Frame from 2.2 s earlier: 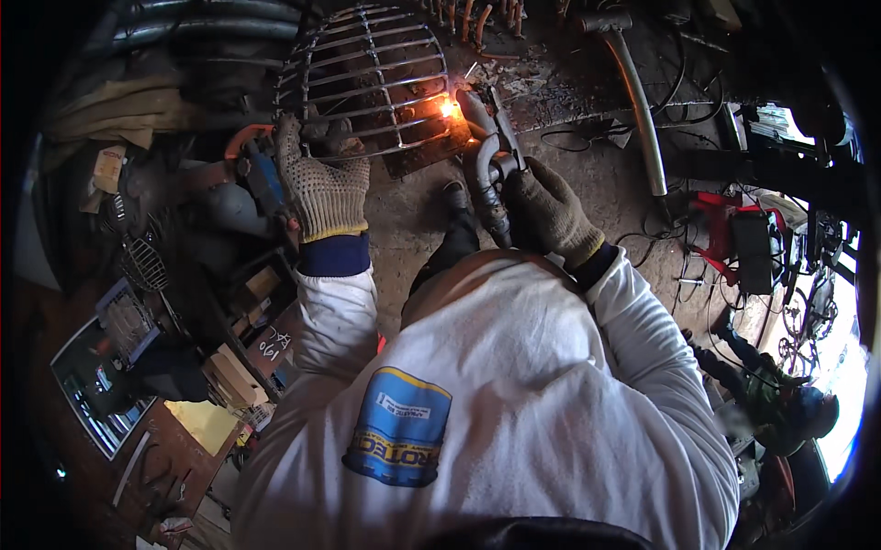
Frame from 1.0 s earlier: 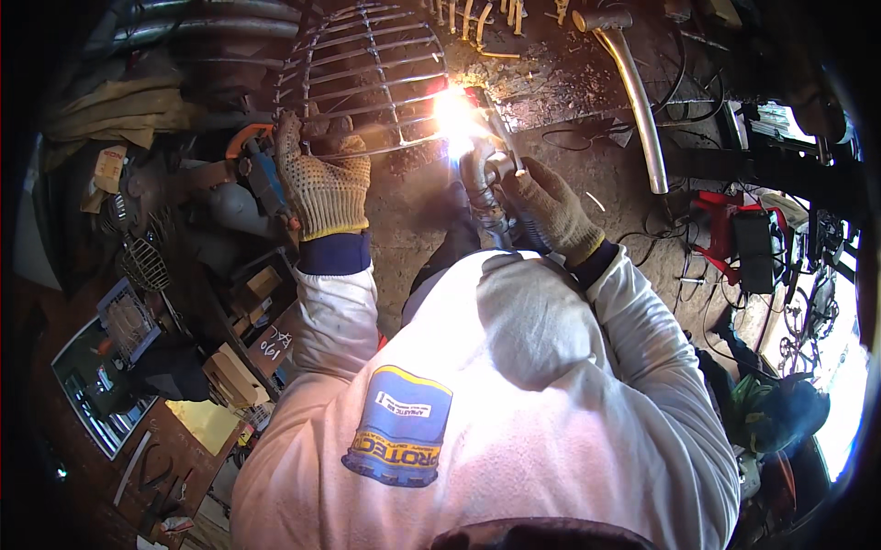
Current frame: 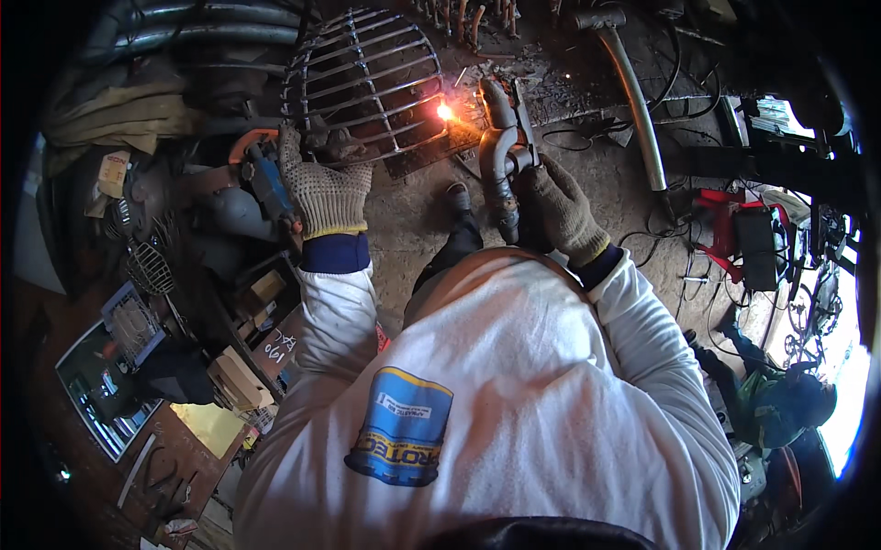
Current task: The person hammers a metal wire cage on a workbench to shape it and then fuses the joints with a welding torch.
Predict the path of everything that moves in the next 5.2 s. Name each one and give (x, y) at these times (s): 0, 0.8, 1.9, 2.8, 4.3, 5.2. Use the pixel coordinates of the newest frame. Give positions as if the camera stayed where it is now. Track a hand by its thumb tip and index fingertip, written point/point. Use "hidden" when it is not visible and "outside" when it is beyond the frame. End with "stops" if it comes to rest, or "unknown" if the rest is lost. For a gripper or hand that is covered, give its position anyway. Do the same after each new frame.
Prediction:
metal wire cage: (366, 82) (340, 67) outside outside (535, 13) (450, 25)
welding torch: (504, 151) (564, 155) (605, 169) (600, 156) (595, 163) (600, 176)
left hand: (294, 123)/(303, 127) (249, 121)/(265, 90) (305, 21)/outside (332, 47)/(335, 24) (455, 138)/(455, 104) (256, 117)/(308, 61)
right hand: (535, 166)/(512, 172) (585, 176)/(565, 162) (626, 183)/(605, 175) (616, 173)/(597, 166) (613, 179)/(593, 177) (615, 194)/(595, 174)

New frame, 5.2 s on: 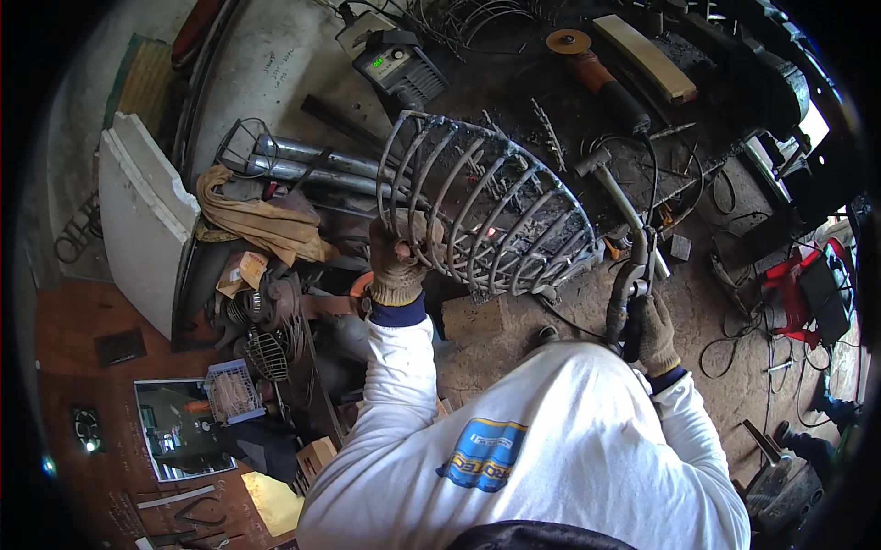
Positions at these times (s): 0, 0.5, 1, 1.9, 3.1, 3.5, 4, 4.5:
metal wire cage: (482, 206) (495, 208) (458, 219) (495, 197) (499, 226) (485, 221) (491, 205) (508, 233)
welding torch: (632, 286) (630, 284) (744, 250) (804, 145) hidden hidden hidden hidden
metal-handled hammer: (618, 197) (618, 197) (618, 197) (618, 197) (612, 190) (531, 206) (551, 220) (586, 241)
left hand: (391, 255)/(415, 229) (426, 251)/(414, 244) (394, 253)/(387, 237) (417, 255)/(433, 252) (482, 285)/(469, 288) (476, 281)/(462, 278) (500, 234)/(498, 238) (538, 270)/(523, 266)
right hand: (644, 296)/(630, 286) (642, 292)/(630, 283) (730, 267)/(743, 243) (800, 115)/(810, 132) (621, 225)/(635, 232) (566, 270)/(563, 240) (575, 279)/(578, 247) (598, 299)/(592, 264)

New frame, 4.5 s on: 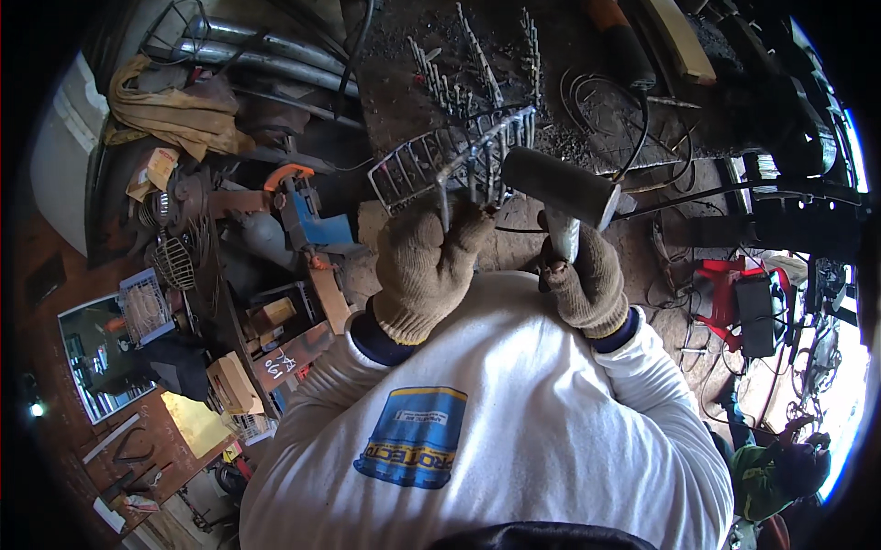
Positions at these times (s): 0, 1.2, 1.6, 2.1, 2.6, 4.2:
metal-handled hammer: (562, 201) (593, 221) (597, 247) (666, 281) (564, 218) (641, 278)
left hand: (486, 215)/(467, 205) (502, 225)/(478, 219) (494, 224)/(474, 217) (492, 224)/(467, 218) (496, 225)/(477, 214) (501, 240)/(480, 217)
right hand: (550, 265)/(549, 216) (569, 272)/(574, 239) (555, 307)/(567, 266) (569, 280)/(579, 259) (556, 277)/(562, 242) (582, 293)/(578, 262)

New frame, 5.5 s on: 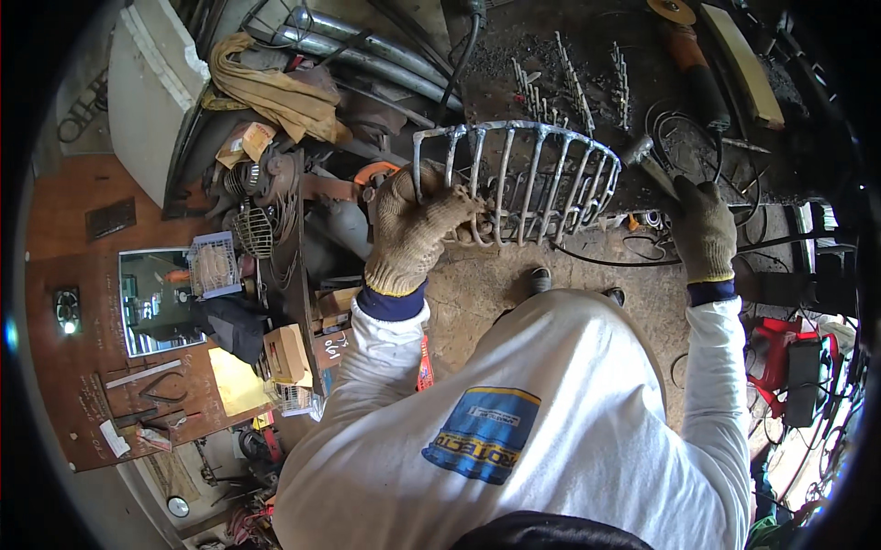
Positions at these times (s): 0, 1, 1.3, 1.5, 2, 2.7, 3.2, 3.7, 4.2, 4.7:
metal wire cage: (518, 183) (532, 181) (535, 185) (518, 175) (472, 165) (478, 160) (483, 172) (487, 176) stops
metal-handled hammer: (655, 168) (657, 172) (654, 170) (653, 167) (638, 200) (585, 198) (590, 201) (584, 229) (581, 212) (577, 216)
left hand: (465, 198)/(458, 195) (491, 199)/(481, 182) (493, 198)/(491, 180) (493, 213)/(484, 199) (500, 241)/(511, 224) (477, 235)/(448, 194) (464, 187)/(471, 187) (459, 181)/(454, 177) (457, 180)/(451, 166) (462, 178)/(454, 165)
right hand: (671, 200)/(681, 176) (670, 225)/(689, 201) (665, 217)/(681, 187) (673, 206)/(681, 180) (643, 247)/(637, 240) (596, 244)/(601, 234) (602, 250)/(605, 239) (594, 269)/(593, 251) (585, 259)/(583, 238) (584, 260)/(581, 245)

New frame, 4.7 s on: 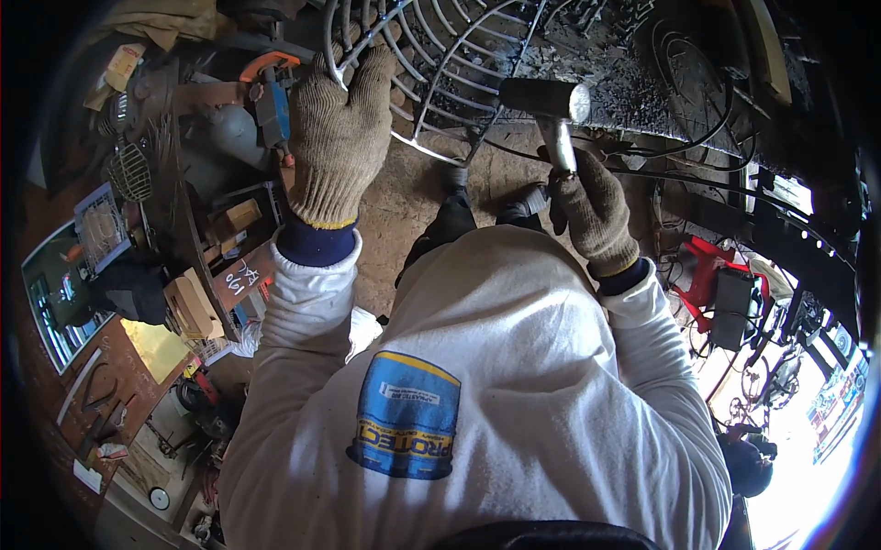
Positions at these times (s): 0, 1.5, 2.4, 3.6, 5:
metal wire cage: (429, 58) (417, 53) (415, 41) (260, 60) (425, 73)
metal-handled hammer: (551, 118) (485, 122) (481, 123) (573, 80) hidden
left hand: (394, 53)/(379, 35) (367, 40)/(357, 28) (372, 25)/(356, 22) (227, 105)/(195, 72) (344, 97)/(403, 82)
right hand: (559, 178)/(548, 154) (521, 177)/(506, 160) (518, 173)/(506, 145) (597, 118)/(610, 97) (568, 158)/outside

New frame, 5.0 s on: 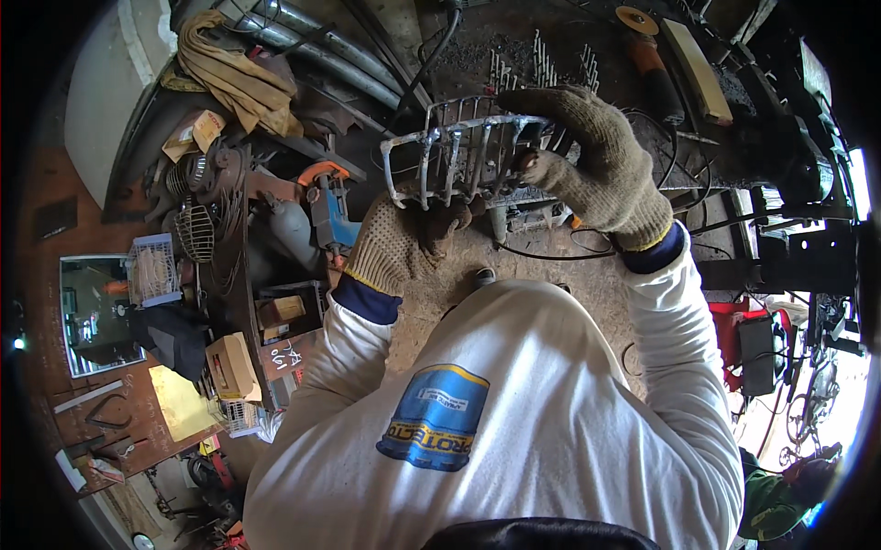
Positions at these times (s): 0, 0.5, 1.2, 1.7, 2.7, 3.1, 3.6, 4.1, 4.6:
metal wire cage: (461, 154) (468, 155) (476, 161) (472, 161) (484, 153) (438, 123) (424, 143) (435, 150) (457, 141)
metal-handled hammer: hidden hidden hidden hidden (572, 172) (561, 168) (552, 164) (568, 181) (492, 204)
left hand: (413, 175)/(447, 168) (425, 190)/(456, 181) (411, 176)/(453, 182) (418, 191)/(457, 183) (419, 191)/(446, 186) (405, 165)/(406, 141) (383, 149)/(377, 130) (396, 148)/(393, 134) (416, 139)/(408, 120)
right hand: (522, 168)/(516, 99) (513, 177)/(515, 135) (528, 173)/(516, 150) (518, 158)/(511, 144) (576, 147)/(570, 116) (553, 162)/(547, 137) (558, 191)/(560, 156) (558, 209)/(564, 199) (501, 231)/(503, 217)

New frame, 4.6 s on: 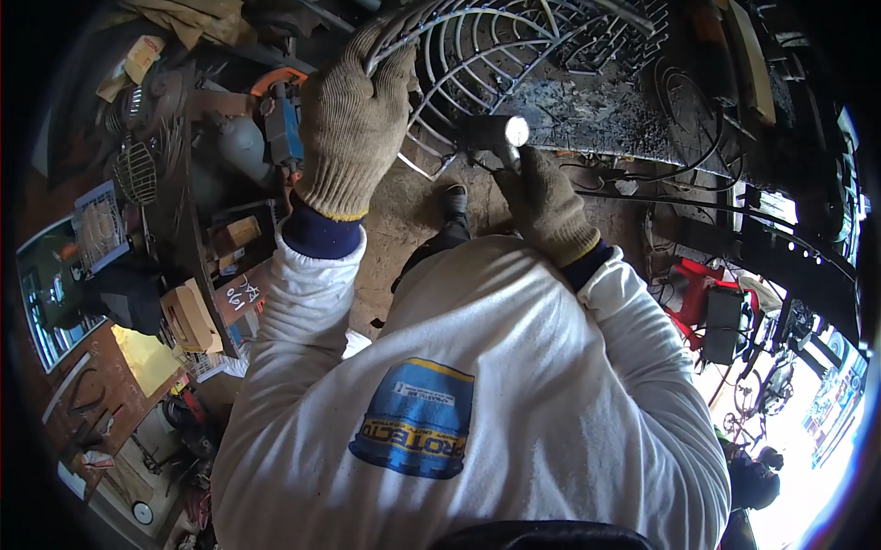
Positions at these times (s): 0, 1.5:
metal wire cage: (475, 62) (500, 69)
metal-handled hammer: (496, 140) (521, 149)
left hand: (413, 52)/(402, 24) (438, 52)/(424, 28)

